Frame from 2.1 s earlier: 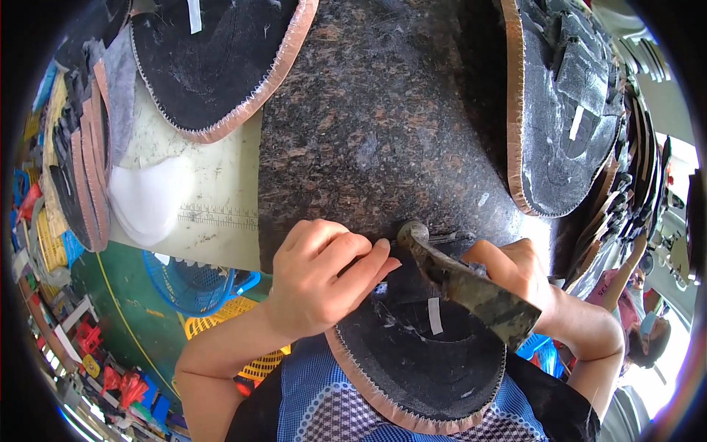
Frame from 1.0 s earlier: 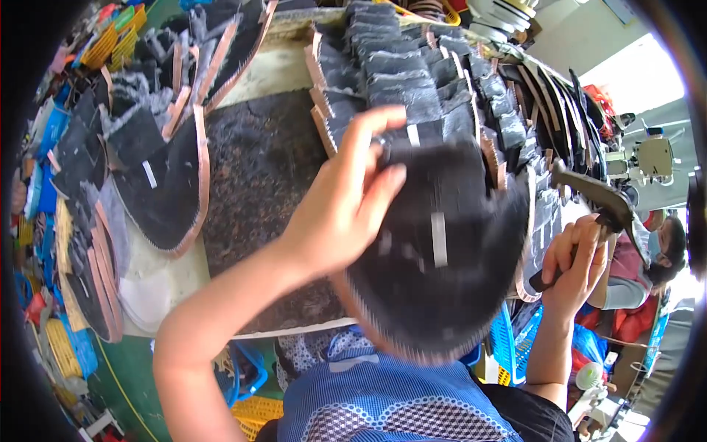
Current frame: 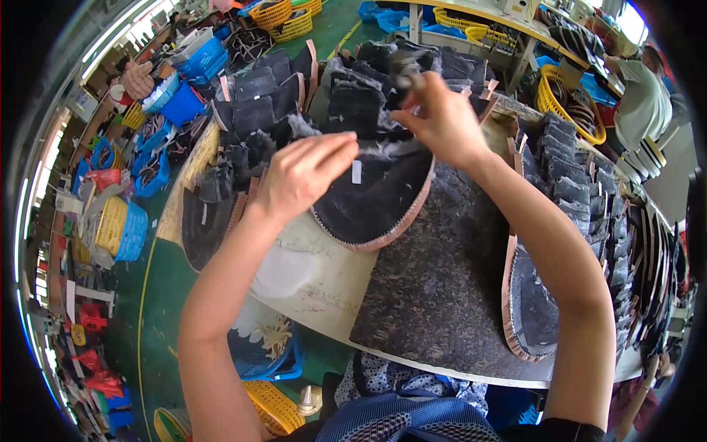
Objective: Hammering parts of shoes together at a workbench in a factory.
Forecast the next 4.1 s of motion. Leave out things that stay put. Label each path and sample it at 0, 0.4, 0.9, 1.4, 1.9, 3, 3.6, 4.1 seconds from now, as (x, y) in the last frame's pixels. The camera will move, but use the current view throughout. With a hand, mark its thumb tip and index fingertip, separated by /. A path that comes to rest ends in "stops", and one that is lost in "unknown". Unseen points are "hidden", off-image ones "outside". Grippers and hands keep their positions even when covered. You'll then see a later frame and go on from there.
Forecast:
metal cobbler's hammer: (407, 77) (339, 90) (521, 309) (507, 391) (487, 385) (483, 381) (486, 374) (501, 357)
black shoe upper with tan trim: (365, 188) (495, 322) (435, 396) (411, 411) (425, 409) (430, 409) (431, 411) (434, 403)
left hand: (343, 157)/(354, 145) (373, 305)/(399, 257) (419, 347)/(446, 310) (451, 349)/(455, 345) (443, 347)/(451, 340) (432, 352)/(444, 343) (429, 356)/(438, 345) (438, 343)/(445, 335)
right hand: (401, 118)/(420, 98) (359, 127)/(374, 105) (508, 360)/(497, 331) (481, 408)/(496, 390) (477, 395)/(482, 385) (474, 383)/(486, 372) (478, 381)/(489, 370) (489, 376)/(498, 360)

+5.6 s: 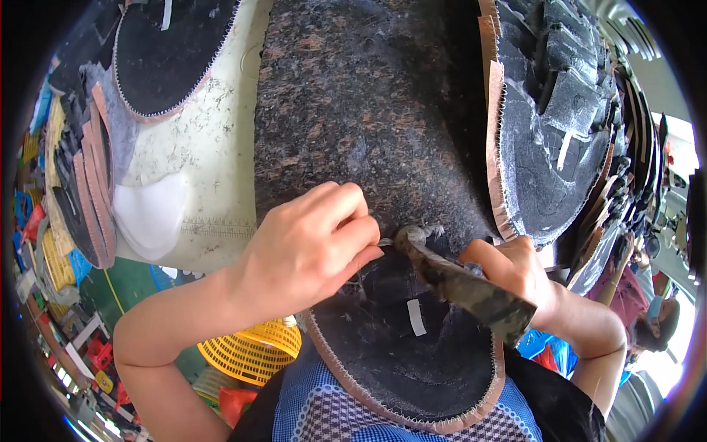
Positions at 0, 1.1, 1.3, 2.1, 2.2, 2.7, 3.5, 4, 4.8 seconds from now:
metal cobbler's hammer: (462, 284) (438, 297) (451, 285) (434, 286) (440, 282) (407, 303) (633, 245) (637, 197) hidden
black shoe upper with tan trim: (411, 329) (407, 330) (408, 327) (411, 327) (415, 326) (411, 330) (547, 186) (554, 196) (554, 196)
black shoe upper with tan trim: (171, 39) (171, 39) (171, 39) (171, 39) (171, 39) (171, 39) (170, 31) (168, 26) outside
left hand: (367, 248)/(368, 239) (347, 256)/(356, 244) (351, 257)/(358, 243) (347, 260)/(348, 247) (354, 262)/(357, 249) (357, 269)/(353, 257) (550, 113)/(569, 68) unknown
right hand: (458, 293)/(471, 271) (446, 287)/(458, 270) (442, 282)/(455, 266) (433, 284)/(440, 264) (434, 283)/(442, 262) (423, 294)/(437, 281) (628, 267)/(612, 268) (622, 214)/(611, 211) unknown

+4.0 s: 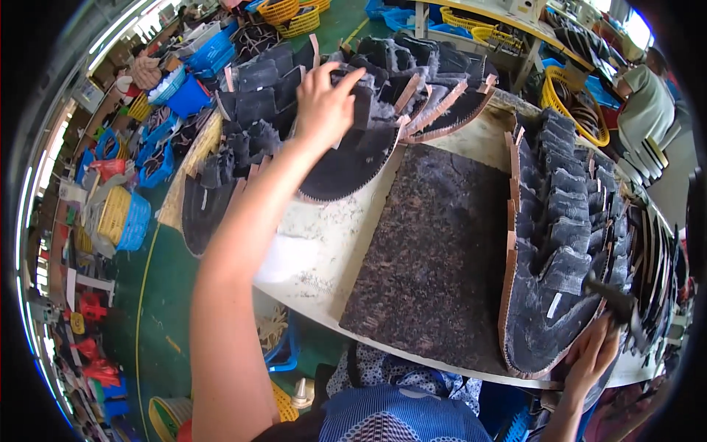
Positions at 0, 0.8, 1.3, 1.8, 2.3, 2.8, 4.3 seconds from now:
metal cobbler's hammer: (613, 302) (374, 72) (444, 80) (498, 354) (472, 367) (473, 358) (468, 354)
black shoe upper with tan trim: (345, 149) (387, 154) (416, 311) (393, 403) (400, 398) (403, 406) (408, 409)
left hand: (356, 102)/(374, 76) (367, 155)/(359, 147) (349, 186)/(370, 135) (423, 337)/(428, 334) (429, 322)/(432, 312) (415, 326)/(425, 318) (404, 334)/(418, 325)
right hand: (600, 318)/(591, 319) (389, 90)/(393, 76) (471, 103)/(440, 111) (452, 400)/(469, 366) (467, 381)/(475, 365) (464, 363)/(472, 351) (469, 359)/(478, 348)

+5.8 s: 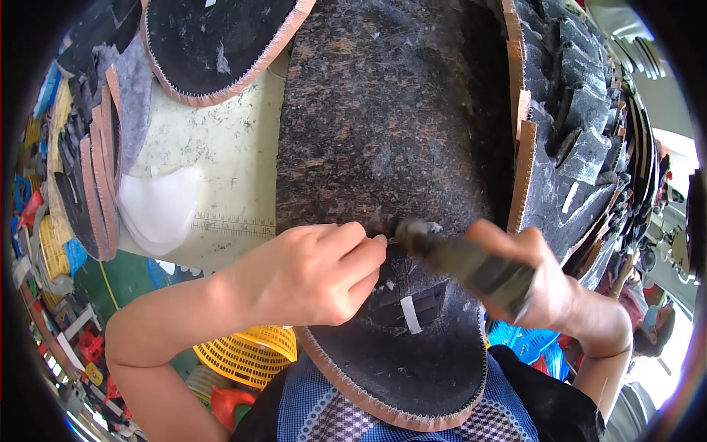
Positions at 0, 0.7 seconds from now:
metal cobbler's hammer: (464, 263) (437, 294)
left hand: (349, 266)/(367, 253) (351, 261)/(352, 242)
right hand: (458, 284)/(477, 267) (439, 291)/(446, 273)

